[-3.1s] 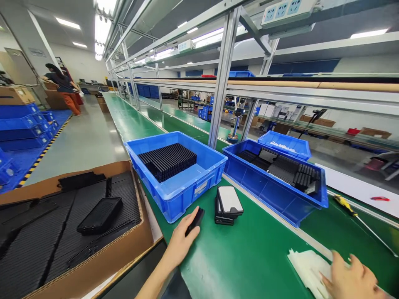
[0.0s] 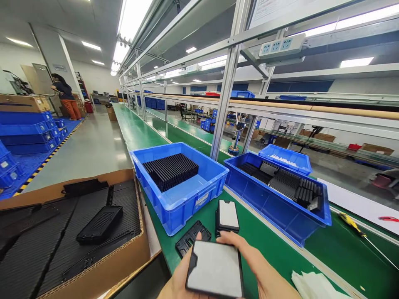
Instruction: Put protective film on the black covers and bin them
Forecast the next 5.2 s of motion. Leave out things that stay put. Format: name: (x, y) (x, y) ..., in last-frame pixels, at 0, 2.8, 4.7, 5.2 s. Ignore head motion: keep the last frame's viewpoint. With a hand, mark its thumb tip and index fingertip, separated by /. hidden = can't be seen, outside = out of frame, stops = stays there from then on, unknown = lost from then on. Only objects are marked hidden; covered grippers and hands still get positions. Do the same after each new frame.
black plastic cover: (215, 269) (195, 232) (188, 243) (188, 243)
black plastic cover: (228, 215) (228, 215) (218, 286) (203, 255)
white protective film: (215, 268) (313, 287) hidden hidden
white protective film: (228, 213) (228, 213) (221, 291) (212, 277)
left hand: (206, 237)/(229, 255) (197, 242)/(196, 217) (207, 267)/(218, 268) (197, 239)/(217, 246)
right hand: (231, 260)/(226, 230) (319, 272)/(321, 255) (230, 267)/(227, 272) (227, 294)/(220, 286)

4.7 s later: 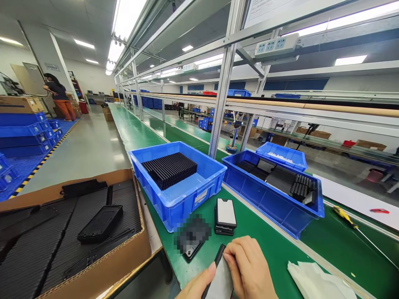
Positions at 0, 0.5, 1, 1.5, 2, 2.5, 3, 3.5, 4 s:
black plastic cover: (218, 276) (203, 248) (196, 226) (199, 229) (192, 233) stops
black plastic cover: (226, 213) (226, 213) (226, 213) (224, 211) (215, 257) (220, 278) (217, 270) (201, 244) (192, 224)
white protective film: (221, 281) (211, 267) (311, 279) hidden hidden hidden hidden hidden hidden
white protective film: (226, 212) (226, 212) (226, 212) (224, 210) (215, 256) (221, 279) (218, 280) (214, 275) (309, 279)
left hand: (207, 260)/(217, 261) (197, 233)/(217, 240) (198, 234)/(193, 211) (203, 237)/(197, 215) (204, 240)/(232, 256) (209, 268)/(232, 270) (210, 258)/(224, 259) (195, 232)/(214, 235) (195, 228)/(193, 210)
right hand: (229, 257)/(226, 262) (226, 282)/(219, 275) (310, 267)/(313, 252) (216, 222)/(230, 204) (233, 284)/(225, 228) (235, 253)/(230, 241) (232, 262)/(231, 272) (231, 292)/(223, 287) (317, 267)/(322, 256)

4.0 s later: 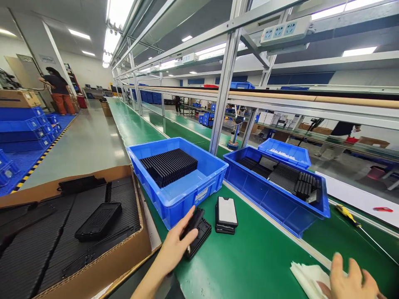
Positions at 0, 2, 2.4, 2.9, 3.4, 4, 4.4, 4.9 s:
black plastic cover: (193, 224) (193, 233) (193, 233) (193, 233) hidden hidden hidden hidden
black plastic cover: (227, 211) (222, 281) (210, 271) (199, 245) (196, 225) (196, 233) stops
black plastic cover: hidden (230, 245) (230, 245) (230, 245) (230, 245) (217, 279) (222, 278) (235, 296)
white protective film: (227, 210) (222, 283) (210, 276) (264, 277) (305, 278) hidden hidden hidden
white protective film: hidden (230, 244) (230, 244) (230, 244) (230, 244) (233, 263) (235, 279) outside
left hand: (195, 228)/(194, 208) (211, 265)/(224, 270) (203, 246)/(223, 253) (190, 227)/(206, 226) (197, 235)/(196, 209) (203, 252)/(209, 234) outside/(238, 262) (224, 268)/(244, 274)
right hand: (321, 267)/(326, 256) (234, 265)/(232, 272) (225, 272)/(221, 265) unknown

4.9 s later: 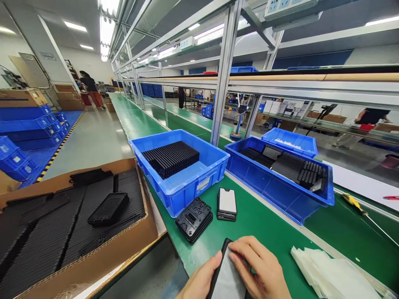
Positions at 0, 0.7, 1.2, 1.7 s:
black plastic cover: (225, 274) (225, 278) (202, 240) (195, 209)
white protective film: (228, 278) (227, 282) (236, 288) (309, 263)
left hand: (222, 251)/(241, 256) (219, 249)/(236, 256) (188, 215)/(201, 209) (201, 219)/(195, 195)
right hand: (235, 254)/(230, 250) (237, 254)/(232, 249) (272, 275)/(262, 283) (320, 250)/(320, 237)

